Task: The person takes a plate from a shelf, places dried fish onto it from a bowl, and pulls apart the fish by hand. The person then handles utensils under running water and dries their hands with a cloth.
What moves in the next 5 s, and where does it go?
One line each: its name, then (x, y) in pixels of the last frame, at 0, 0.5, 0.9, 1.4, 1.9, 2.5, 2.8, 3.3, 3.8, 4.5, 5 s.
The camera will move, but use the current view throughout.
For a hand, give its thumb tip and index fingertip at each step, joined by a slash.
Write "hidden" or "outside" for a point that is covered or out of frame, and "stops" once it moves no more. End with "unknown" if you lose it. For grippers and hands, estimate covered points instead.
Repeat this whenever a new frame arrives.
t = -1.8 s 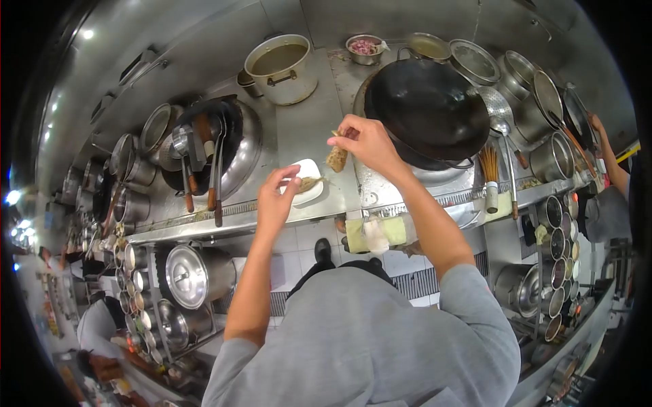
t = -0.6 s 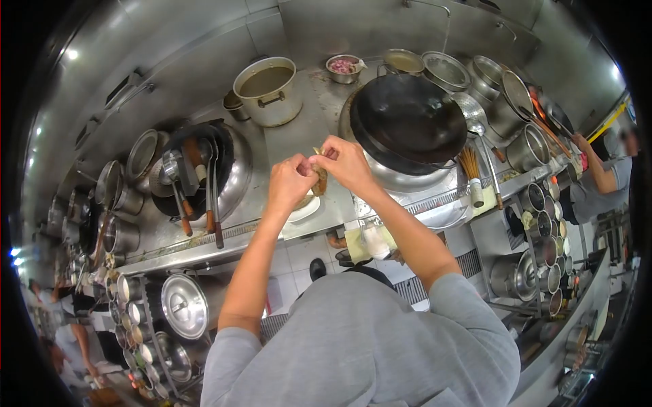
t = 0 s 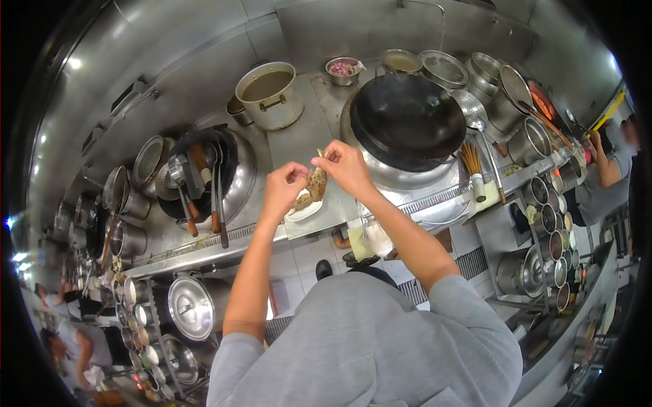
brown dried fish: (317, 181) (318, 184) (316, 181) (338, 165) (377, 191) (388, 177) (311, 162) (293, 195) stops
brown dried fish: (303, 201) (303, 201) (303, 201) (303, 201) (303, 201) (303, 201) (303, 201) (303, 201) (300, 201) (285, 178) (300, 180)
thin strip of dried fish: hidden hidden hidden (277, 164) (235, 63) hidden hidden hidden hidden hidden hidden
left hand: (303, 175)/(303, 171) (307, 183)/(305, 179) (303, 178)/(300, 175) (277, 163)/(277, 163) (239, 64)/(235, 58) (323, 157)/(320, 143) (264, 218)/(262, 206) (260, 252)/(256, 242) (268, 240)/(267, 231) (265, 177)/(268, 171) (292, 168)/(293, 166)
right hand: (316, 157)/(329, 158) (313, 164)/(327, 163) (316, 160)/(327, 161) (352, 145)/(359, 153) (391, 178)/(399, 185) (398, 178)/(403, 182) (317, 155)/(321, 152) (318, 193)/(316, 186) (315, 199)/(310, 196) (286, 158)/(286, 157) (296, 151)/(295, 150)

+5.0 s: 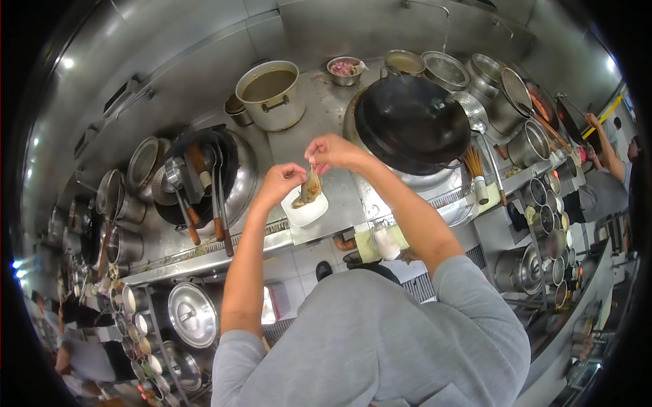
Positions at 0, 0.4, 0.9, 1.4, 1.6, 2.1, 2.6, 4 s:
left hand: (304, 175)/(305, 173) (308, 180)/(305, 178) (306, 182)/(302, 181) (301, 181)/(307, 179) (308, 192)/(307, 188) (307, 188)/(304, 186) (308, 191)/(308, 189) (309, 193)/(309, 189)
right hand: (310, 157)/(308, 155) (310, 163)/(307, 160) (318, 169)/(316, 165) (320, 168)/(318, 164) (319, 169)/(316, 167) (317, 167)/(314, 164) (322, 172)/(318, 166) (323, 168)/(320, 164)

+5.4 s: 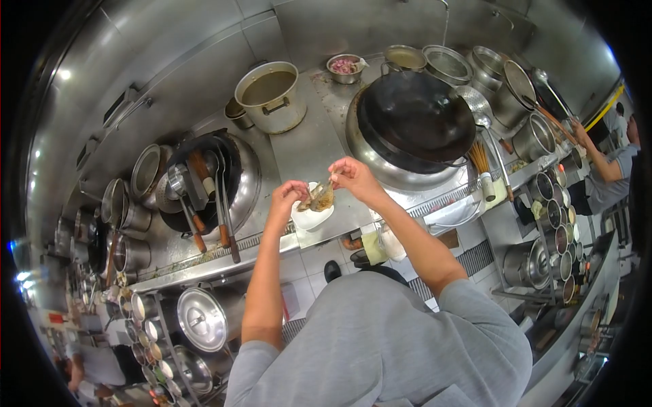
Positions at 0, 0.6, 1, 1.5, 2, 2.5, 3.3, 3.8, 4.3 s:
brown dried fish: (323, 196) (326, 201) (329, 197) (335, 187) (371, 184) (381, 184) (368, 173) (356, 194) (403, 186)
thin strip of dried fish: hidden (311, 198) (311, 195) (283, 189) (297, 141) hidden hidden hidden hidden
left hand: (300, 189)/(305, 184) (314, 207)/(312, 205) (316, 201)/(314, 200) (286, 187)/(287, 186) (298, 140)/(297, 135) (339, 68)/(336, 63) (343, 181)/(344, 174) (327, 201)/(327, 197) (266, 159)/(259, 152)
right hand: (333, 174)/(331, 168) (331, 174)/(329, 169) (335, 171)/(334, 166) (351, 164)/(351, 156) (387, 164)/(388, 158) (399, 173)/(399, 169) (391, 143)/(391, 136) (380, 166)/(378, 157) (432, 168)/(435, 160)

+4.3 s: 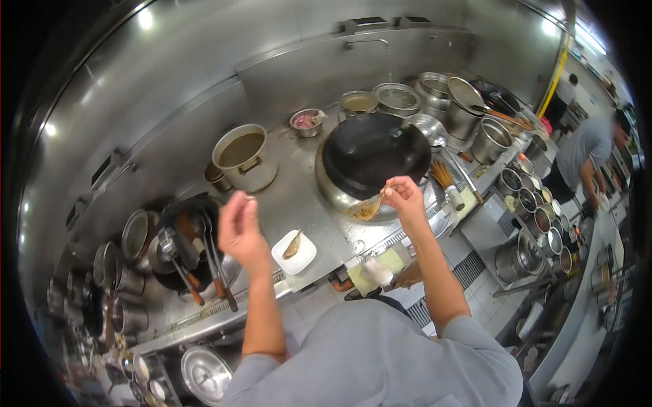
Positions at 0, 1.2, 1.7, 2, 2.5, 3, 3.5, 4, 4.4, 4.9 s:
brown dried fish: (367, 209) (320, 211) (329, 225) (329, 231) (321, 232) (321, 232) (318, 235) (317, 237) (310, 235) (309, 225)
left hand: (252, 200)/(246, 195) (324, 218)/(322, 213) (319, 216)/(320, 214) (320, 222)/(318, 220) (313, 218)/(307, 217) (301, 221)/(304, 219) (304, 226)/(307, 226) (307, 231)/(305, 231) (299, 227)/(298, 227) (286, 224)/(287, 222)
right hand: (387, 187)/(388, 181) (325, 200)/(327, 195) (328, 208)/(329, 206) (325, 217)/(327, 214) (319, 216)/(323, 212) (320, 216)/(322, 213) (316, 218)/(317, 216) (312, 222)/(313, 218) (312, 219)/(313, 216) (312, 213)/(312, 210)

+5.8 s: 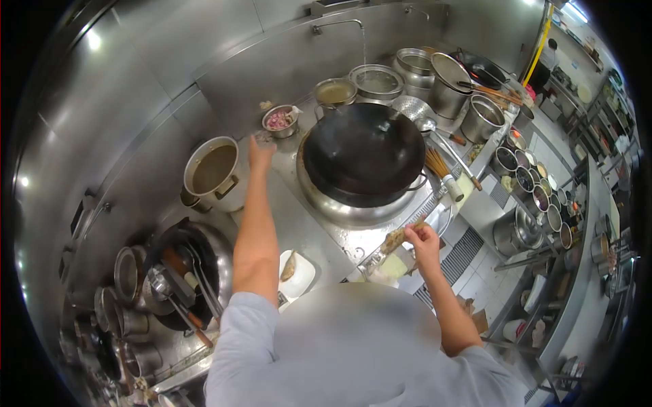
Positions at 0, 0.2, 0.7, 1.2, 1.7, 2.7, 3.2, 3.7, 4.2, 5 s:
small white square plate: (293, 275) (293, 275) (293, 275) (293, 275) (308, 275) (502, 322) (512, 345) (527, 329) (530, 323) (530, 300)
brown dried fish: (289, 268) (289, 268) (289, 268) (289, 268) (303, 269) (511, 323) (518, 343) (533, 327) (536, 319) (534, 294)
brown dried fish: (395, 238) (394, 235) (309, 262) (297, 276) (311, 279) (505, 330) (511, 346) (527, 327) (530, 321) (528, 299)
left hand: (267, 138)/(246, 123) (300, 186)/(282, 166) (270, 313)/(262, 307) (268, 340)/(259, 334) (279, 319)/(273, 311) (481, 302)/(486, 288) (503, 270)/(507, 257) (446, 274)/(442, 266) (456, 281)/(450, 274) (429, 284)/(423, 282)
right hand: (407, 226)/(407, 223) (405, 223)/(405, 221) (313, 249)/(315, 246) (310, 269)/(314, 261) (327, 276)/(325, 270) (504, 338)/(506, 336) (509, 351)/(511, 348) (524, 333)/(523, 331) (529, 327)/(529, 325) (528, 305)/(530, 305)

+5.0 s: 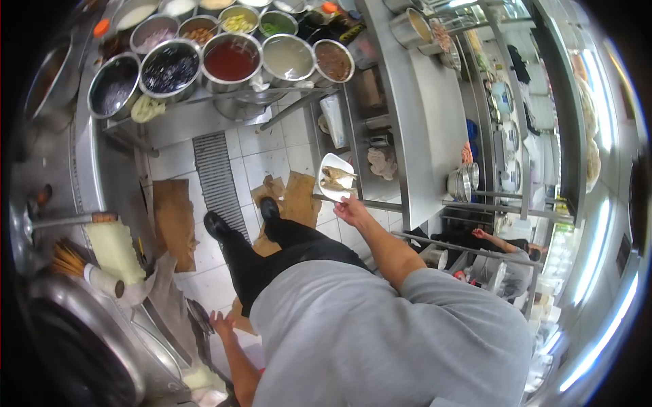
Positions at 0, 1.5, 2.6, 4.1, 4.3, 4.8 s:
long-handled steel ladle: (59, 221) (59, 221) (50, 238) hidden hidden hidden
left hand: (219, 310)/(213, 307) (233, 287)/(220, 282) (249, 346)/(248, 342) unknown
right hand: (341, 195)/(343, 191) (364, 173)/(355, 170) (76, 241)/(87, 236) unknown

